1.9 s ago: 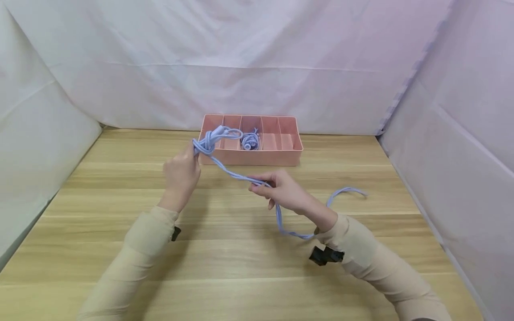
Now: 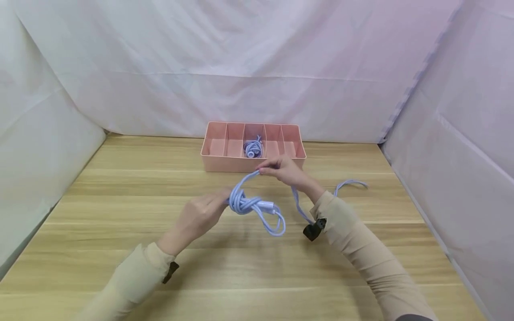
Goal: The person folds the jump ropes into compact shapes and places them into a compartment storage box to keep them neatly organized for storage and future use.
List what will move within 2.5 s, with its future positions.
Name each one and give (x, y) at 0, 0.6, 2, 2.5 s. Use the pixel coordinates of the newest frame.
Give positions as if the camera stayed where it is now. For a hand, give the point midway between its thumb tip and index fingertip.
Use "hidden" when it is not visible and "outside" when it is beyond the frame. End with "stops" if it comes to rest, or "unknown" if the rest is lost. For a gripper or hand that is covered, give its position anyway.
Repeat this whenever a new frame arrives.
light blue jump rope: hidden (240, 175) (226, 182) (241, 213)

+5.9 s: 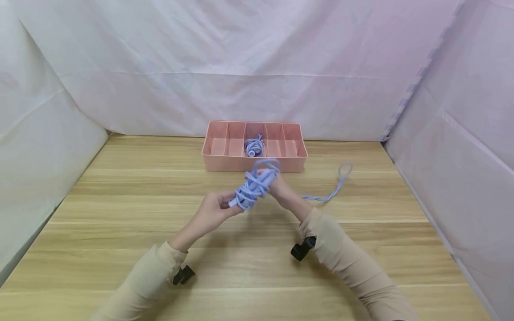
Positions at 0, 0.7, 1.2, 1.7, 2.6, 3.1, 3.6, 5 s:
light blue jump rope: (252, 189) (230, 166) (202, 156) (220, 171) (255, 218) (232, 175) (217, 169) (244, 209)
left hand: (245, 203) (225, 182) (197, 171) (208, 189) (240, 219) (223, 186) (209, 182) (226, 219)
right hand: (254, 181) (244, 195) (263, 205) (267, 190) (263, 172) (244, 196) (250, 218) (256, 195)

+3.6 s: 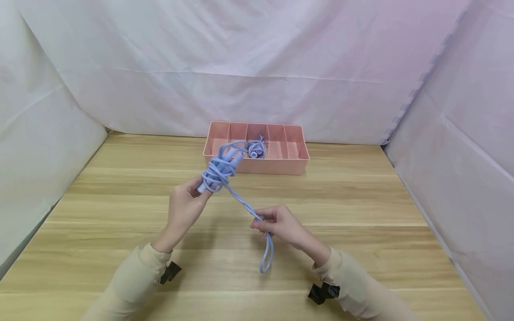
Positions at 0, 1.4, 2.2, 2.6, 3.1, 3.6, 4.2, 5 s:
light blue jump rope: (220, 170) (248, 211) (255, 219) (253, 202) (247, 197) (245, 201) (252, 211) (253, 213)
left hand: (212, 183) (228, 221) (245, 225) (243, 219) (243, 217) (242, 220) (242, 230) (244, 232)
right hand: (252, 220) (261, 197) (261, 190) (269, 184) (264, 189) (265, 191) (264, 189) (264, 182)

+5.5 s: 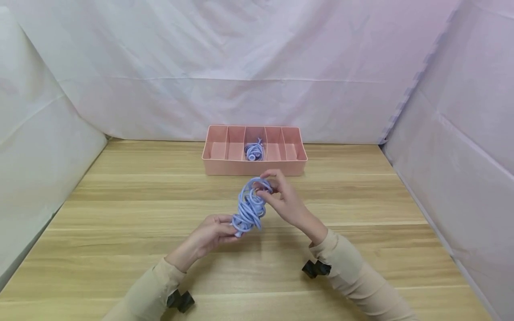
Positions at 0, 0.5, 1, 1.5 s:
light blue jump rope: (250, 209) (245, 193) (237, 177) (257, 152)
left hand: (242, 229) (238, 215) (235, 200) (257, 176)
right hand: (261, 185) (257, 193) (238, 199) (261, 169)

